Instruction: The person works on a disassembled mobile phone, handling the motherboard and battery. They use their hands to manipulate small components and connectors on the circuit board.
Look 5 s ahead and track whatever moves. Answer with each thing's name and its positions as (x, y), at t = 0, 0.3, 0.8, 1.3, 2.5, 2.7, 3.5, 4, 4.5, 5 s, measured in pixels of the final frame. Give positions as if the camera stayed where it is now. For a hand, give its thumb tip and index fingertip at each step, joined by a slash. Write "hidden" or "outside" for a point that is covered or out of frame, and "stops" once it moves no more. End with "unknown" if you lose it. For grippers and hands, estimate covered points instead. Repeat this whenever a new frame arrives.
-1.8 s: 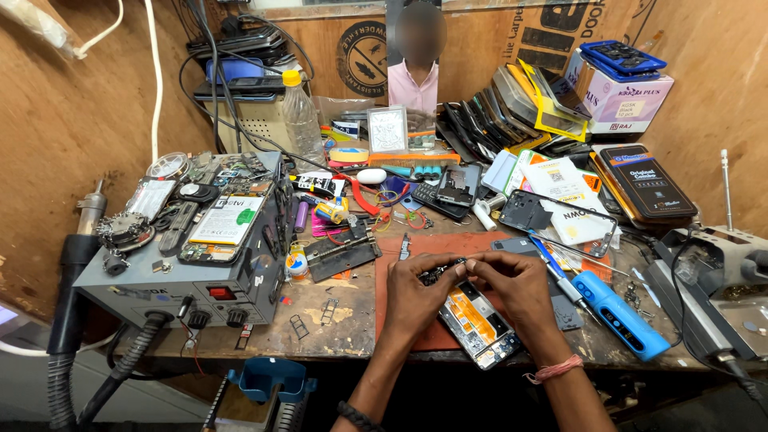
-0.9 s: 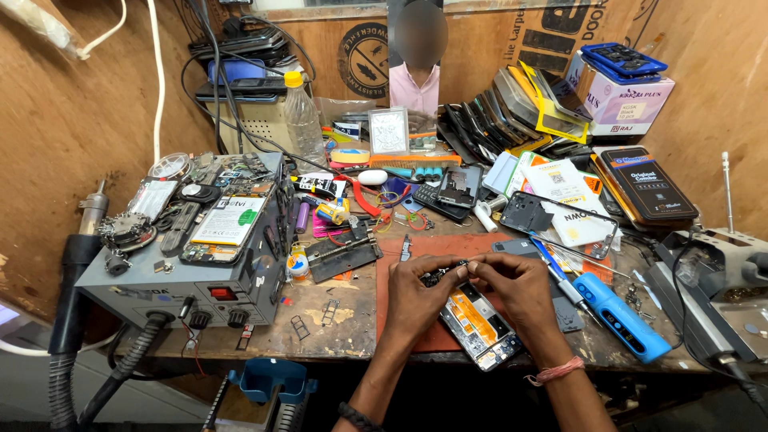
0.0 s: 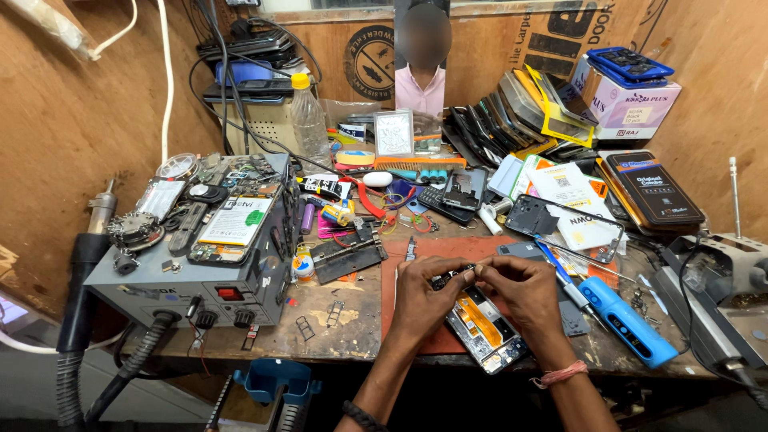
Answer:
left hand: (472, 275)/(469, 263) (469, 271)/(463, 261) (469, 270)/(461, 262) (470, 266)/(462, 259) (470, 265)/(461, 260) (470, 267)/(459, 261) (470, 271)/(463, 261) (463, 277)/(459, 264) (456, 273)/(452, 261) (454, 268)/(452, 258)
right hand: (482, 267)/(479, 265) (481, 268)/(477, 264) (481, 270)/(476, 265) (478, 270)/(476, 262) (478, 267)/(475, 263) (477, 267)/(476, 264) (482, 266)/(479, 263) (487, 272)/(484, 268) (487, 265)/(482, 263) (500, 255)/(497, 251)

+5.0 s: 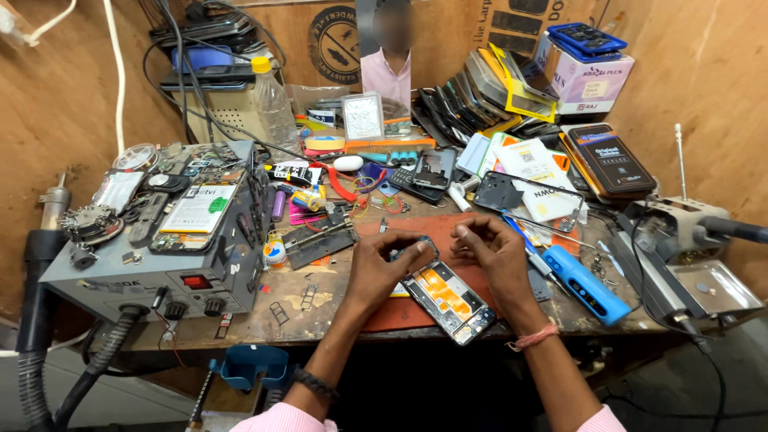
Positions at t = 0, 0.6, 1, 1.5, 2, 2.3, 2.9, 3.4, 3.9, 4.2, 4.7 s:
right hand: (464, 230)/(461, 227) (450, 241)/(448, 240) (442, 248)/(440, 242) stops

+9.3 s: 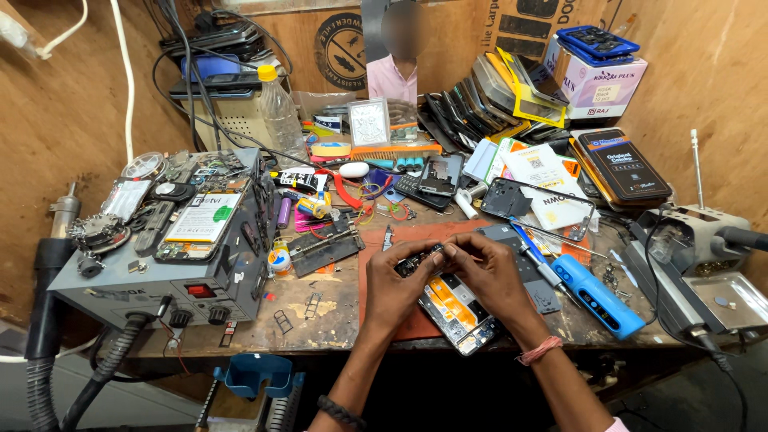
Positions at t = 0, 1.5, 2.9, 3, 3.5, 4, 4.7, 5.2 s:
right hand: (450, 250)/(442, 248) (449, 253)/(448, 249) (490, 226)/(476, 223) (509, 223)/(490, 222) (501, 245)/(486, 259) (480, 225)/(473, 228) (453, 311)/(450, 296) (481, 268)/(482, 258)

